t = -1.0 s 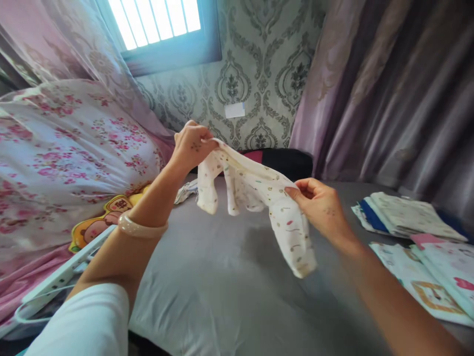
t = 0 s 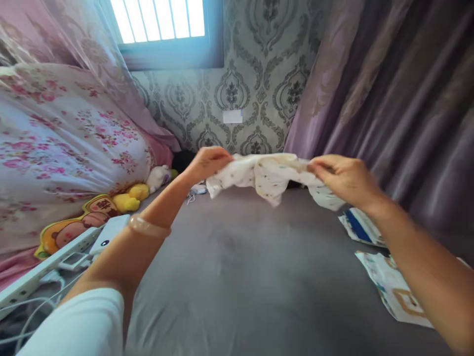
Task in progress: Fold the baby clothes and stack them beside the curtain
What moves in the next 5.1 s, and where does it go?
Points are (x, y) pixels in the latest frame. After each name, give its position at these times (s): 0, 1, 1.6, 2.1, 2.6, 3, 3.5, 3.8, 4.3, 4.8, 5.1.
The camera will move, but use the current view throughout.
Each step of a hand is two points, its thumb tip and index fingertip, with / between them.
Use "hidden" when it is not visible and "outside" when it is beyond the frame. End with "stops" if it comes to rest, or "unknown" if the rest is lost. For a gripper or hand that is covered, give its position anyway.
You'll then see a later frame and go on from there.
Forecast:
white patterned baby shirt: (267, 175) (250, 223) (244, 238) (249, 243) (253, 244) (254, 241) (253, 244) (253, 243) (254, 243) (257, 243) (251, 245)
left hand: (234, 162)/(231, 167) (207, 168)/(210, 168) (230, 203)/(230, 206) (260, 204)/(254, 211) (264, 207)/(263, 210) stops

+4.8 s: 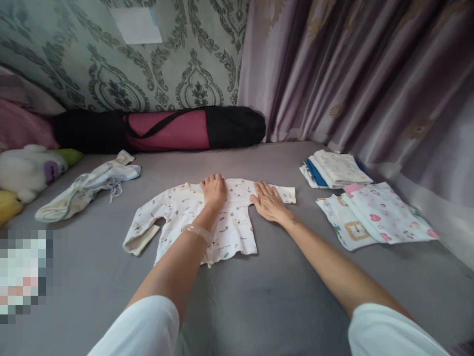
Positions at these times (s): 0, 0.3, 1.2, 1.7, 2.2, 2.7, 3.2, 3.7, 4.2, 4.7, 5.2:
white patterned baby shirt: (224, 220) (218, 223) (208, 220) (201, 225) (207, 217) (209, 216) (210, 216) (211, 216) (202, 221) (205, 221) (202, 225)
right hand: (252, 197)/(250, 184) (279, 197)/(278, 185) (223, 190)/(225, 178) (175, 196)/(173, 193) (168, 204)/(173, 189) unknown

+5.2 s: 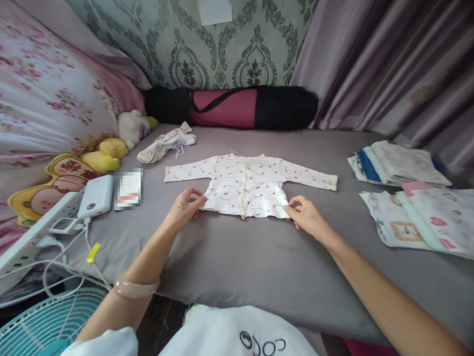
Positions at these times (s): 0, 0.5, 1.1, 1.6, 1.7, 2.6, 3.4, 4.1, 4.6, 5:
white patterned baby shirt: (244, 185) (245, 186) (244, 184) (247, 184) (248, 185) (254, 191) (253, 190) (247, 188) stops
left hand: (208, 197)/(204, 198) (212, 189)/(212, 192) (231, 198)/(231, 183) (218, 206)/(224, 192) (217, 205)/(224, 192) (282, 173)/(282, 164) (262, 143)/(265, 153) (235, 157)/(238, 152) (233, 160)/(235, 156) (233, 159)/(236, 157)
right hand: (284, 207)/(289, 208) (282, 191)/(280, 198) (260, 207)/(255, 192) (289, 242)/(275, 221) (291, 242)/(276, 222) (331, 168)/(324, 169) unknown

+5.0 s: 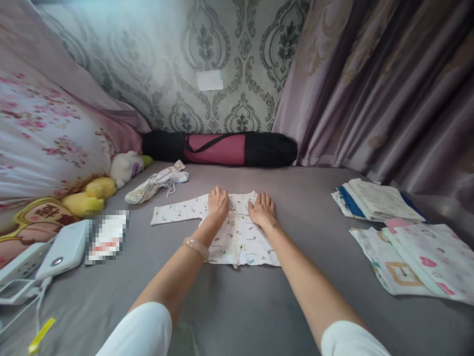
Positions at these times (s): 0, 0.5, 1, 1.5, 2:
left hand: (223, 198)/(226, 195) (237, 208)/(232, 197) (232, 202)/(225, 193) (168, 212)/(159, 208) (158, 214)/(150, 216)
right hand: (251, 202)/(259, 194) (240, 207)/(242, 197) (248, 201)/(254, 190) (226, 208)/(227, 197) (211, 208)/(219, 195)

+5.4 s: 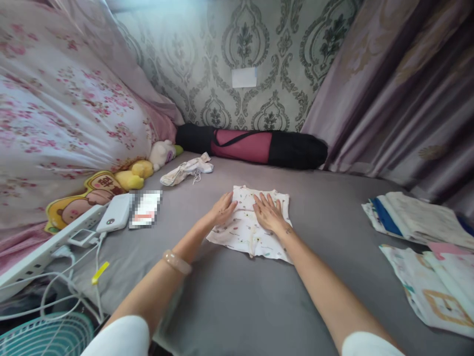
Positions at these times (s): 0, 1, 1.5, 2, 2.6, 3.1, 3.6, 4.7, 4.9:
white patterned baby shirt: (256, 222) (257, 220) (258, 223) (258, 223) (257, 222) (260, 223) (259, 245) (260, 224) (261, 224)
right hand: (254, 204)/(253, 195) (232, 201)/(230, 192) (293, 235)/(295, 241) (289, 253)/(282, 256) (289, 261)/(280, 256) (298, 257)/(289, 264) (305, 272)/(300, 277) (292, 213)/(287, 214) (286, 216)/(276, 207)

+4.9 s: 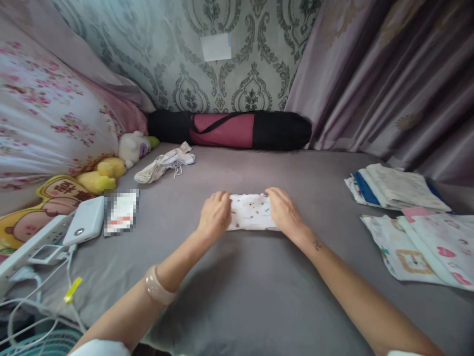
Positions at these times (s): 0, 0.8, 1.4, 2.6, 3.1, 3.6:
white patterned baby shirt: (249, 212) (247, 212) (250, 213) (241, 215) (244, 215) (276, 214)
left hand: (230, 204)/(233, 197) (240, 216)/(228, 198) (217, 207)/(217, 198) (220, 213)/(212, 218) (231, 211)/(223, 211) (296, 252)/(297, 231)
right hand: (273, 201)/(263, 193) (260, 214)/(266, 199) (228, 219)/(224, 205) (273, 218)/(278, 214) (272, 220)/(273, 210) (281, 210)/(272, 209)

